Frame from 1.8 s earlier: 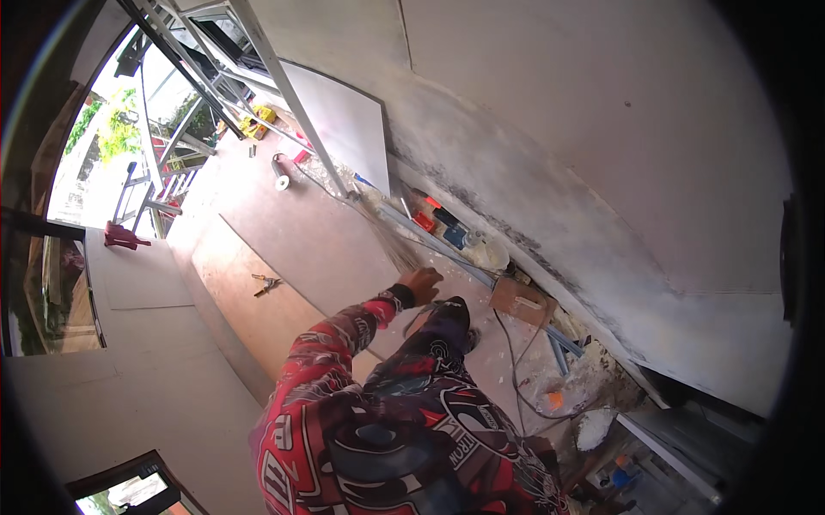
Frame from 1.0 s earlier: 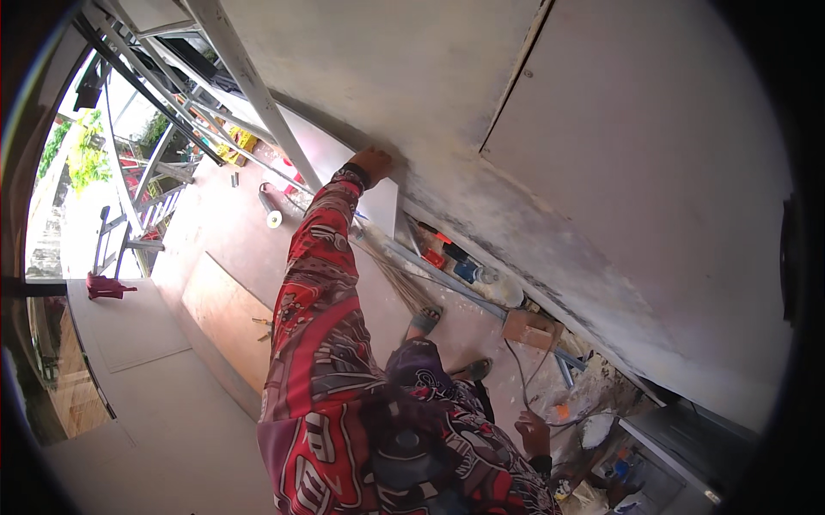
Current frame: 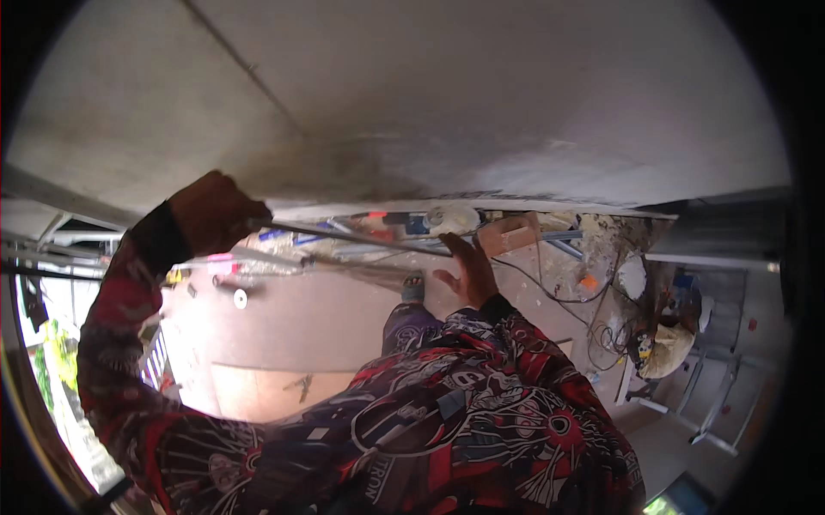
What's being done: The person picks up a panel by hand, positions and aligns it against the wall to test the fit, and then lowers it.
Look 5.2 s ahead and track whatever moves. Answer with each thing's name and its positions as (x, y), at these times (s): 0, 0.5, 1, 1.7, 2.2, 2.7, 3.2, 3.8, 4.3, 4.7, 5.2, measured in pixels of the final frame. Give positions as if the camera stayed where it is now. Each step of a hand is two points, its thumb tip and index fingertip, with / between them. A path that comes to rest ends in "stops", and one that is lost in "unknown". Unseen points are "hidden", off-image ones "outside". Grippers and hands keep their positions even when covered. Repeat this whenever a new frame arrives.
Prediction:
white rectangular panel: (338, 237) (588, 177) hidden hidden hidden hidden hidden hidden hidden hidden hidden
left hand: (251, 230)/(262, 220) (290, 102)/(277, 104) (541, 109)/(529, 95) unknown
right hand: (433, 274)/(443, 240) (710, 207)/(734, 196) unknown

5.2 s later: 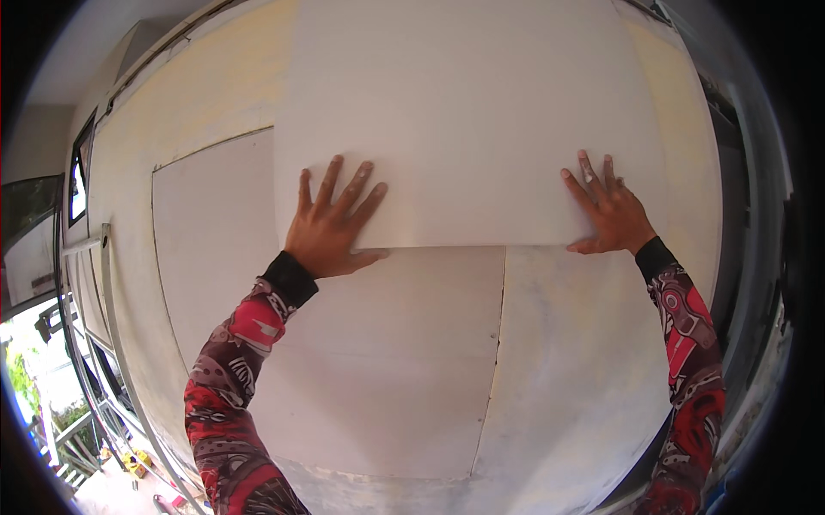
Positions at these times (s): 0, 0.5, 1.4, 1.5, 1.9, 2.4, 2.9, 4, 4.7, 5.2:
white rectangular panel: (462, 100) (373, 85) (377, 78) (382, 77) (387, 71) (344, 75) (317, 87) (369, 69) (354, 74) (344, 72)
left hand: (382, 248)/(381, 184) (269, 245)/(261, 177) (244, 251)/(239, 183) (245, 252)/(238, 182) (247, 247)/(238, 171) (318, 235)/(281, 163) (319, 245)/(289, 169) unknown
right hand: (569, 244)/(567, 171) (472, 242)/(466, 147) (449, 244)/(442, 149) (447, 243)/(440, 150) (454, 239)/(446, 141) (481, 242)/(454, 142) (499, 242)/(460, 135) (471, 250)/(442, 140) (475, 253)/(445, 143) (481, 255)/(450, 140)

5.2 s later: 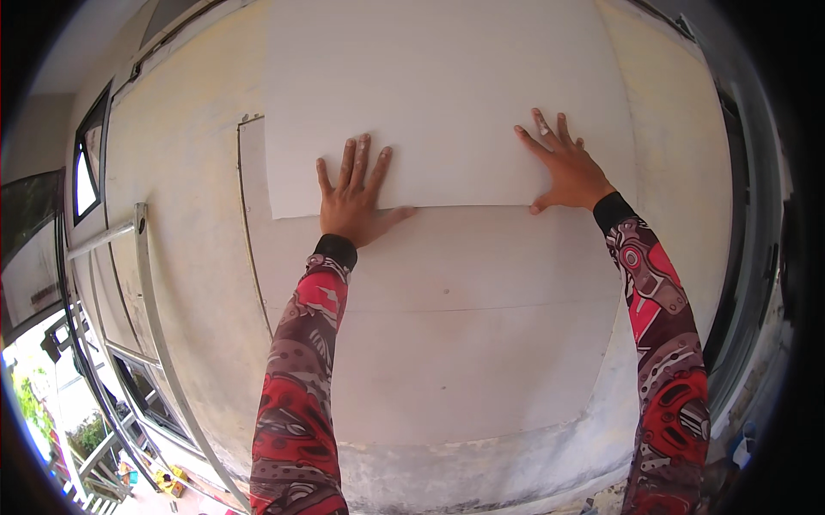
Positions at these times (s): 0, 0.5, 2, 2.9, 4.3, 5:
white rectangular panel: (441, 67) (437, 66) (466, 90) (475, 82) (437, 48) (439, 54)
right hand: (541, 211)/(520, 128) (540, 211)/(518, 127) (526, 215)/(514, 132) (578, 210)/(564, 129) (541, 188)/(525, 106) unknown

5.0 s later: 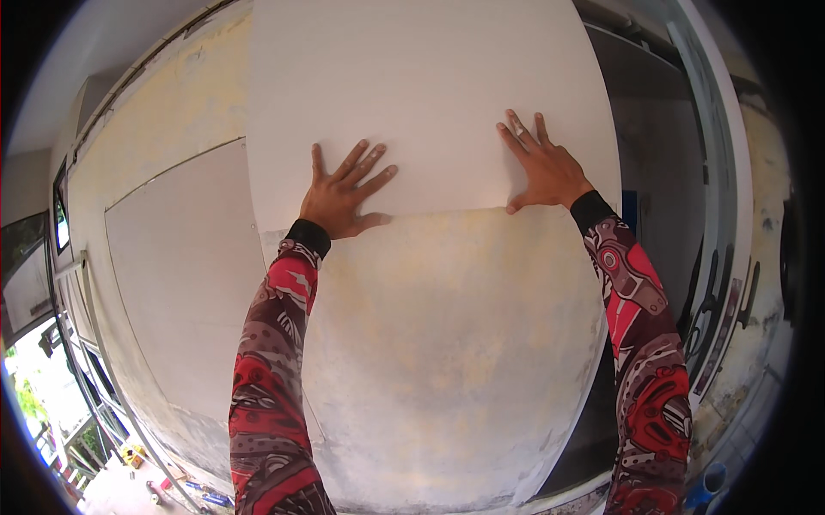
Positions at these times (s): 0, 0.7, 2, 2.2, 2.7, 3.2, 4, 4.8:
left hand: (387, 219)/(395, 169) (389, 222)/(396, 174) (272, 143)/(247, 141) (275, 145)/(251, 143) (277, 142)/(254, 141) (276, 144)/(253, 138) (281, 141)/(260, 125) (317, 135)/(303, 101)

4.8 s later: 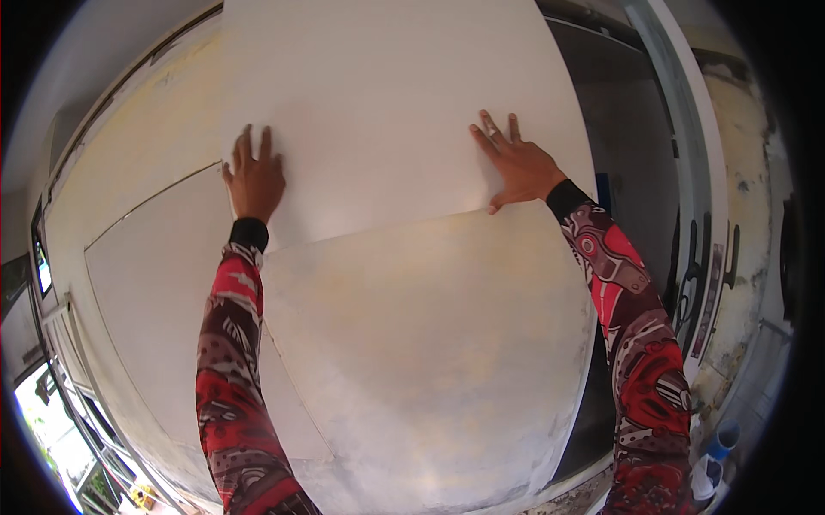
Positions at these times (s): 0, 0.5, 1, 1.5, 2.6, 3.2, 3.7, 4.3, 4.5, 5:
white rectangular panel: (389, 77) (406, 90) (415, 94) (421, 96) (405, 93) (431, 76) (441, 84) (411, 86) (409, 88) (418, 89)
left hand: (287, 160)/(269, 128) (420, 222)/(408, 167) (398, 212)/(392, 162) (405, 213)/(393, 161) (418, 206)/(409, 157) unknown
right hand: (498, 207)/(478, 126) (490, 207)/(472, 127) (476, 203)/(462, 124) (477, 201)/(460, 123) (572, 150)/(578, 140) (557, 149)/(554, 139) (557, 159)/(554, 141) (562, 155)/(561, 139) (563, 154)/(561, 138) (566, 160)/(564, 141)

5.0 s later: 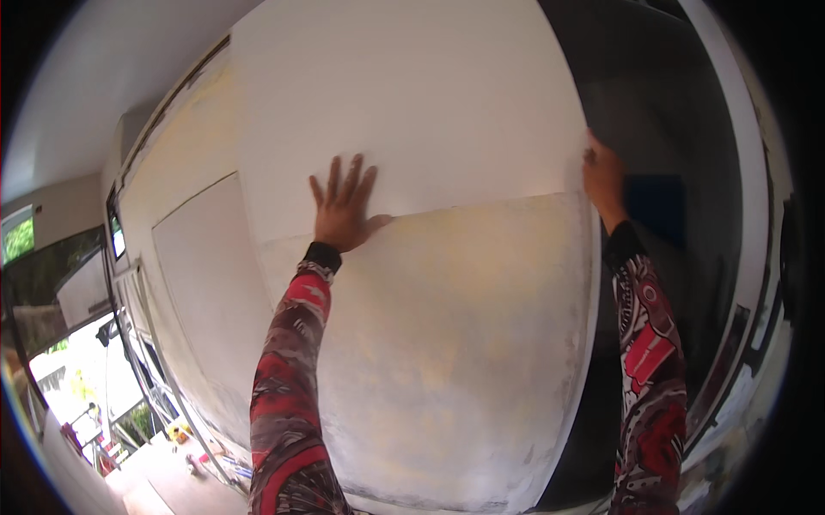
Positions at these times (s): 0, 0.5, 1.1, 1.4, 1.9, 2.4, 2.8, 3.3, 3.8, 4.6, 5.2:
white rectangular panel: (389, 93) (411, 85) (424, 92) (431, 96) (443, 104) (440, 105) (433, 102) (446, 104) (435, 99) (442, 105) (460, 116)
right hand: (583, 150)/(582, 127) (568, 148)/(568, 128) (566, 337)/(594, 316) (547, 383)/(572, 362) (556, 205)/(583, 173) (552, 199)/(573, 173) (550, 199)/(573, 177) (552, 199)/(576, 179) (554, 199)/(577, 179) (559, 198)/(582, 180) (552, 194)/(597, 181)

